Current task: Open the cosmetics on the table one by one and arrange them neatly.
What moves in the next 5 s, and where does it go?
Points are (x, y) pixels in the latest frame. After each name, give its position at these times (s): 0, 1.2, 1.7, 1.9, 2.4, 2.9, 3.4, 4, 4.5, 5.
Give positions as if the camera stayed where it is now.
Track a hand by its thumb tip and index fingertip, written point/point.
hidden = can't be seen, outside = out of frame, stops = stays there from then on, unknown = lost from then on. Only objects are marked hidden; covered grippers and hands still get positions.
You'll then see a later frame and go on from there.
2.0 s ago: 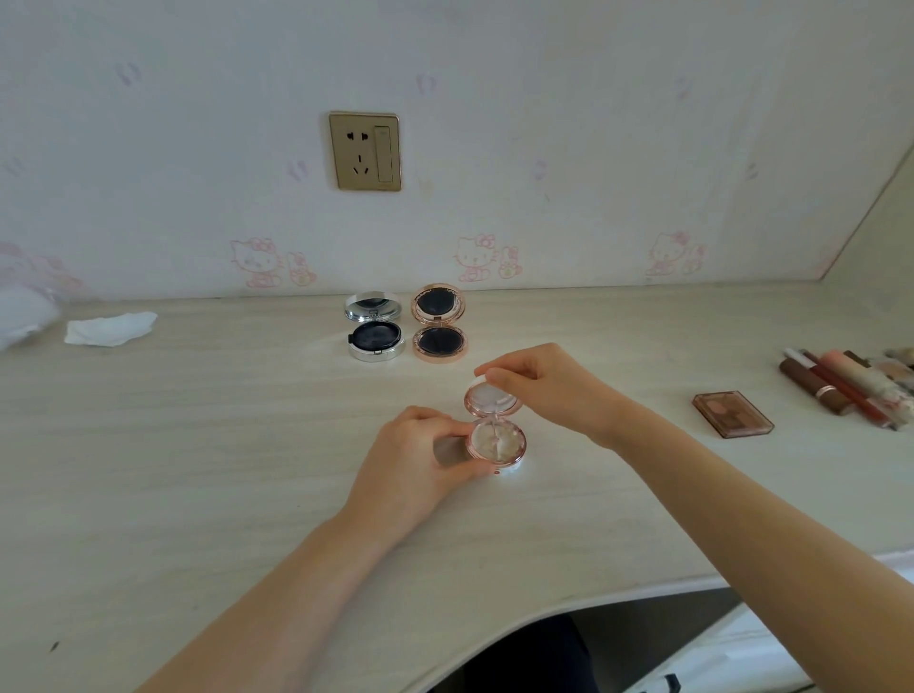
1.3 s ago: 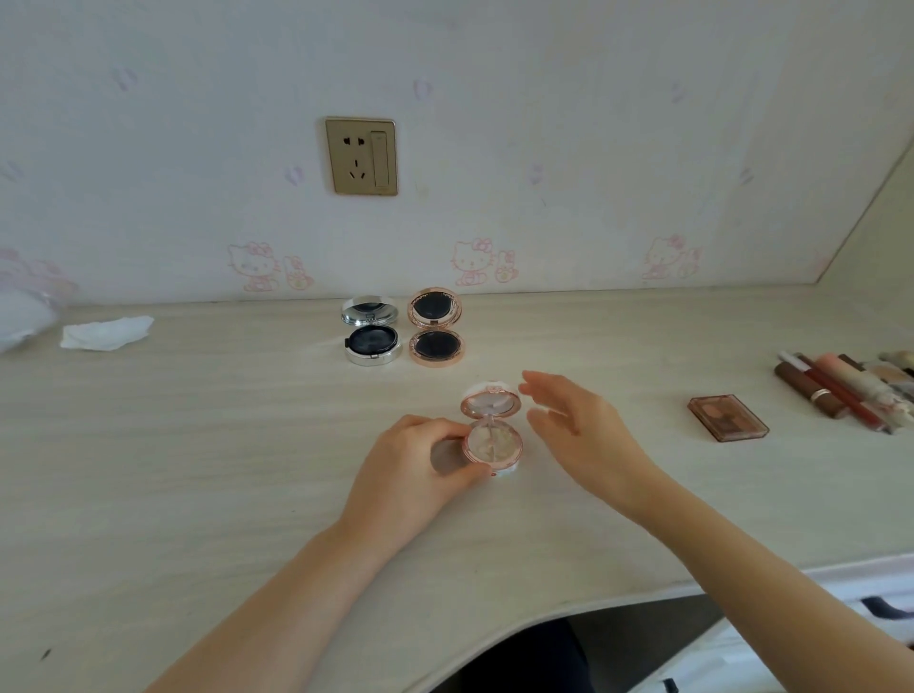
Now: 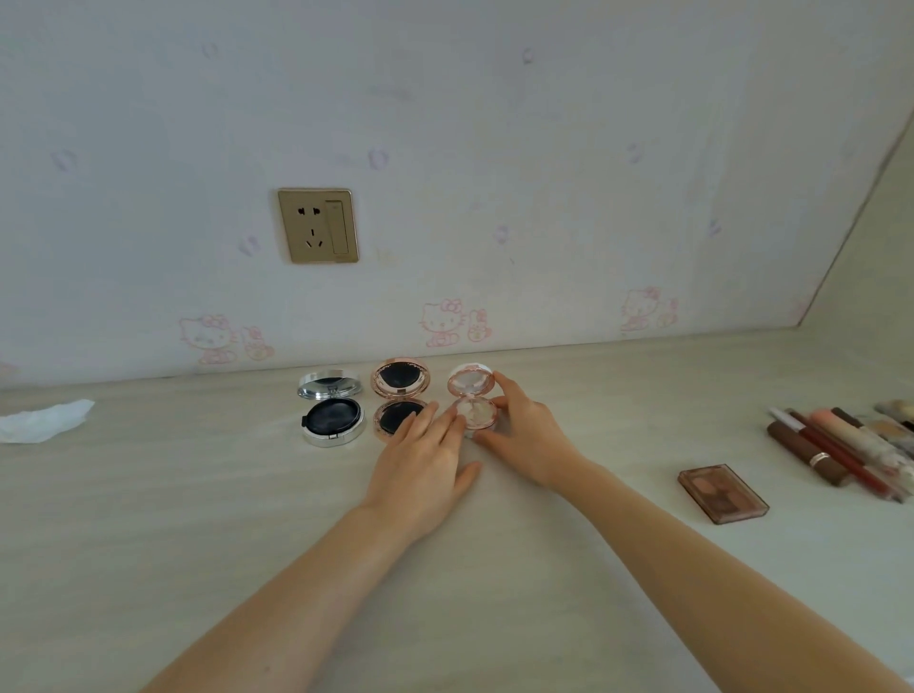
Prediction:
brown four-shade eyeshadow palette: (721, 493) (721, 493) (721, 493) (721, 493) (719, 487) (701, 471) (568, 479) (407, 506) (389, 532) (387, 536)
left hand: (478, 462)/(452, 429) (527, 464)/(535, 436) (670, 481)/(672, 455) (701, 486)/(667, 459) (723, 497)/(683, 460) (669, 480)/(675, 446) (538, 471)/(553, 455) (381, 499)/(418, 492) (367, 510)/(407, 521) (365, 510)/(412, 513)
right hand: (469, 428)/(488, 373) (589, 462)/(580, 415) (759, 500)/(760, 465) (766, 502)/(767, 477) (749, 494)/(752, 514) (729, 469)/(724, 465) (602, 476)/(596, 475) (428, 514)/(426, 477) (374, 572)/(361, 483) (381, 561)/(366, 496)

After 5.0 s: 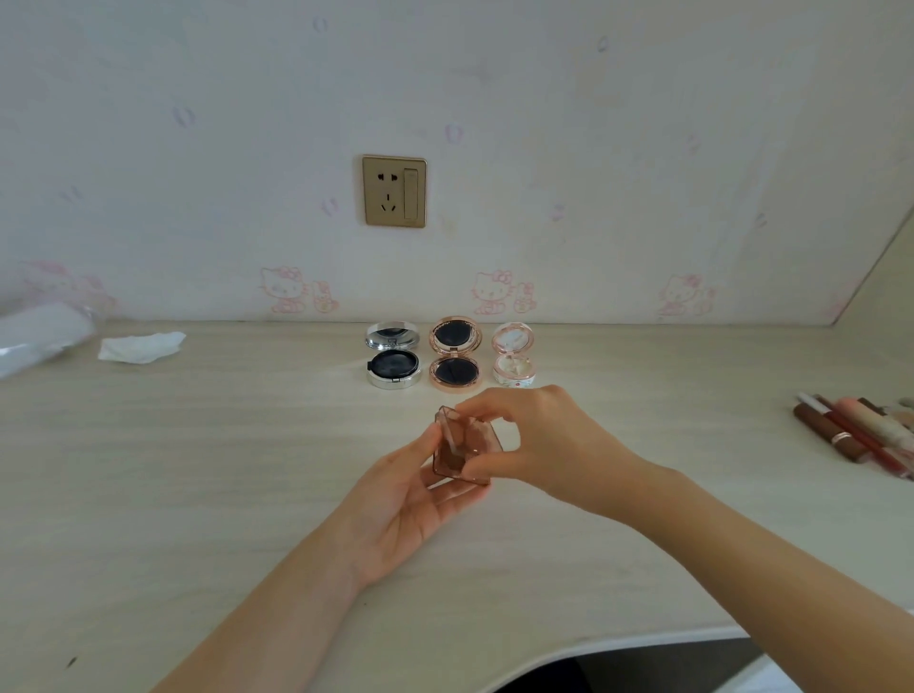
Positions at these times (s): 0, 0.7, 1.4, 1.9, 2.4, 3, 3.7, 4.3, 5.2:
brown four-shade eyeshadow palette: (463, 447) (456, 443) (418, 468) (417, 475) (417, 474) (414, 472) (395, 421) (392, 413) (392, 411)
left hand: (443, 427)/(478, 437) (432, 428)/(459, 435) (402, 489)/(408, 462) (394, 493)/(399, 470) (393, 494)/(396, 473) (394, 491)/(399, 467) (373, 435)/(381, 419) (372, 427)/(380, 410) (503, 442)/(510, 414)
right hand: (459, 464)/(446, 415) (483, 394)/(464, 396) (438, 420)/(425, 425) (437, 424)/(423, 430) (432, 425)/(421, 405) (428, 486)/(446, 414) (409, 431)/(418, 388) (414, 425)/(413, 407) (562, 455)/(559, 409)

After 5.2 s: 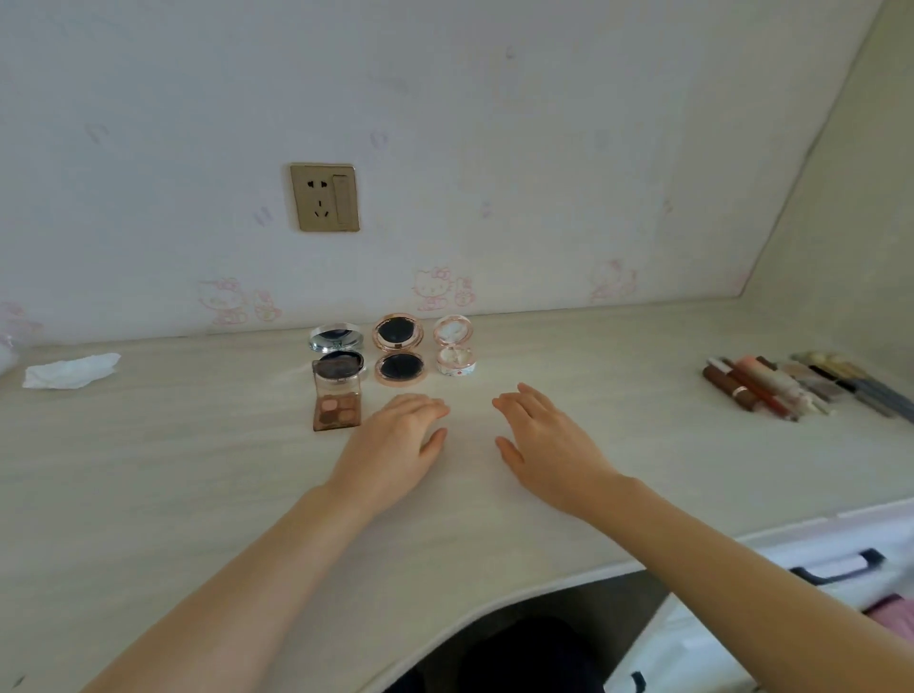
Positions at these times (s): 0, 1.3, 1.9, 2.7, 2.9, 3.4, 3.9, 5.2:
orange single eyeshadow in clear case: (800, 372) (800, 372) (792, 366) (795, 342) (769, 334) (651, 361) (514, 405) (467, 435)
left hand: (443, 426)/(449, 399) (780, 354)/(776, 348) (789, 365)/(770, 368) (807, 343)/(790, 332) (759, 327)/(760, 331) (638, 351)/(649, 357) (510, 397)/(528, 395) (451, 431)/(473, 429)
right hand: (497, 431)/(493, 390) (834, 379)/(835, 383) (798, 362)/(817, 370) (808, 341)/(809, 339) (782, 335)/(780, 330) (657, 344)/(648, 344) (520, 406)/(504, 384) (482, 399)/(464, 394)

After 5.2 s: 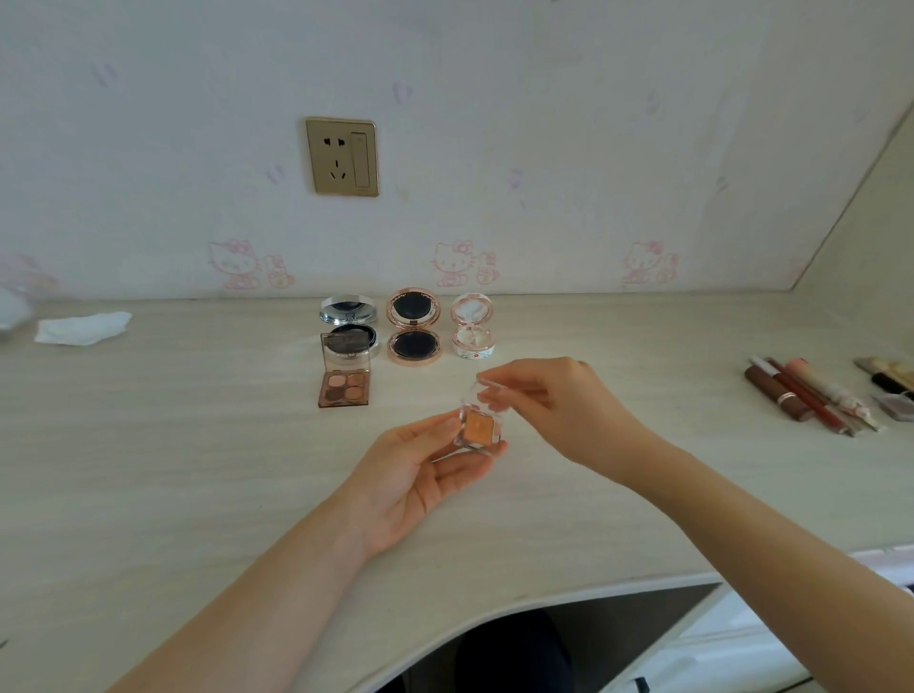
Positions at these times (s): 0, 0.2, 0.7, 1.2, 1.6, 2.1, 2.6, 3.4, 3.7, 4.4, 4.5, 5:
orange single eyeshadow in clear case: (478, 427) (475, 427) (443, 455) (444, 454) (444, 453) (432, 427) (421, 392) stops
left hand: (462, 421)/(485, 420) (456, 420)/(452, 399) (428, 469)/(432, 452) (425, 471)/(430, 458) (423, 470)/(429, 459) (414, 444)/(414, 440) (405, 411)/(401, 408) (453, 410)/(456, 398) (574, 412)/(580, 388) (851, 396)/(849, 398) (870, 385)/(866, 386) (884, 387)/(860, 383)
right hand: (497, 389)/(479, 381) (490, 384)/(472, 382) (444, 417)/(430, 413) (444, 411)/(429, 406) (459, 441)/(466, 395) (442, 434)/(453, 382) (436, 393)/(444, 353) (514, 404)/(513, 368) (647, 426)/(646, 383) outside outside (904, 399)/outside

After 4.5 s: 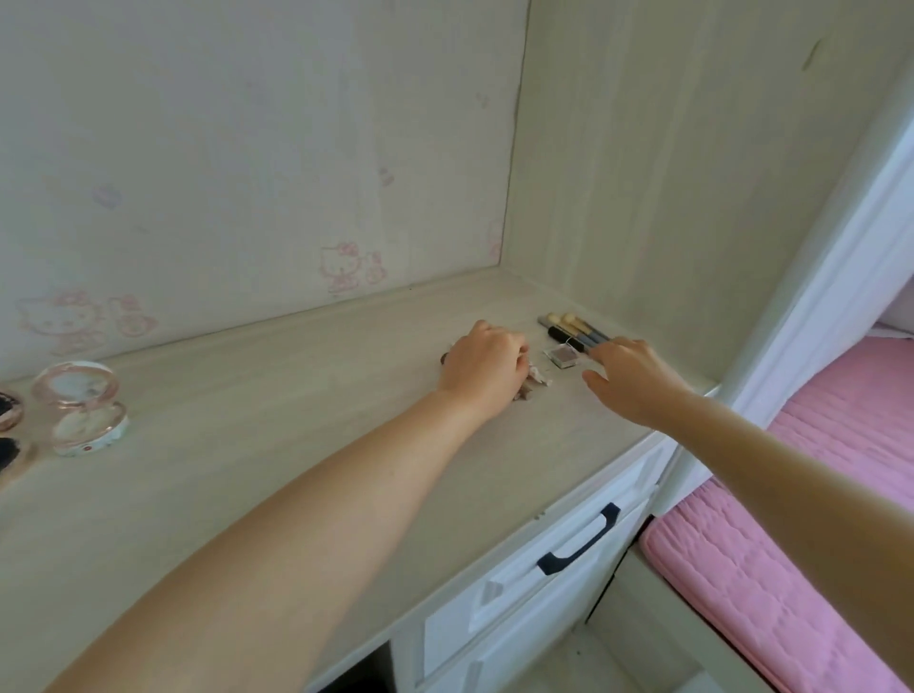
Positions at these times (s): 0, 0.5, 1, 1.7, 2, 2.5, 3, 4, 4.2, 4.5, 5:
mauve single eyeshadow in clear case: (563, 356) (569, 355) (570, 351) (485, 356) (362, 391) (103, 524) (10, 572) (48, 585) (76, 599) (98, 600) (107, 594)
left hand: (521, 350)/(524, 350) (550, 341)/(537, 342) (552, 351)/(546, 346) (475, 362)/(472, 349) (351, 403)/(352, 399) (70, 518)/(128, 507) outside/(38, 550) outside/(21, 553) (26, 603)/(33, 582) (71, 625)/(77, 587) (78, 624)/(87, 589)
right hand: (590, 370)/(596, 370) (561, 350)/(587, 368) (565, 358)/(582, 345) (500, 350)/(499, 339) (360, 411)/(372, 357) (79, 556)/(116, 480) outside (80, 508)/(53, 524) (108, 520)/(85, 538) (90, 540)/(91, 545) (91, 529)/(86, 534)

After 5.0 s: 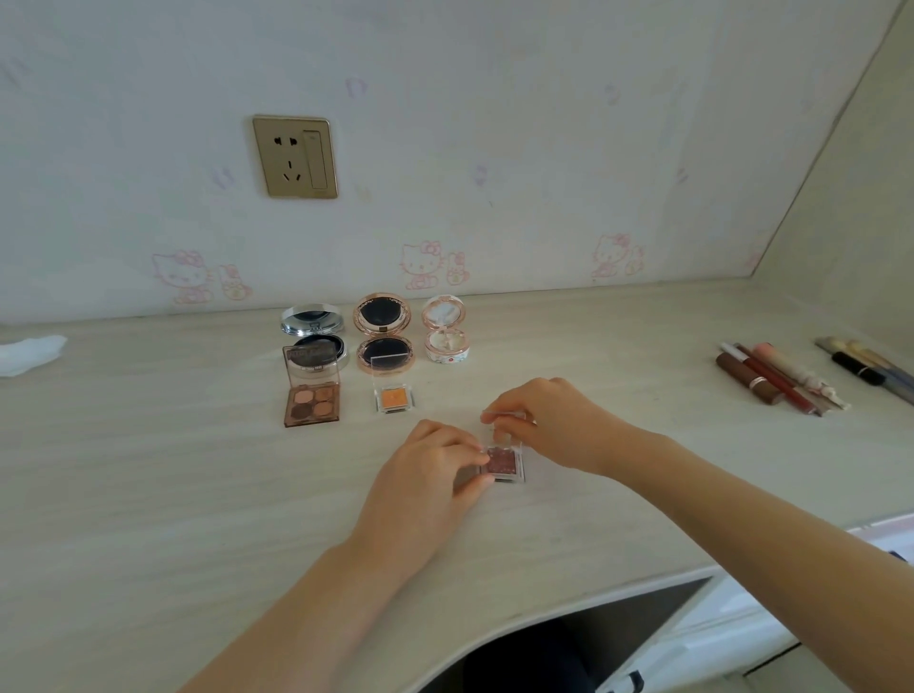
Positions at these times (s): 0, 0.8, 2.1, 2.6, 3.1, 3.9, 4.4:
mauve single eyeshadow in clear case: (503, 462) (502, 462) (461, 391) stops
left hand: (491, 474)/(491, 453) (494, 473)/(494, 457) (442, 412)/(445, 404) (459, 398)/(460, 396) (615, 409)/(614, 406) (736, 353)/(713, 345) (741, 355)/(720, 362)
right hand: (496, 414)/(481, 417) (509, 468)/(520, 408) (479, 395)/(476, 372) (529, 399)/(521, 370) (706, 420)/(693, 395) (776, 391)/(779, 371) (776, 386)/(770, 378)

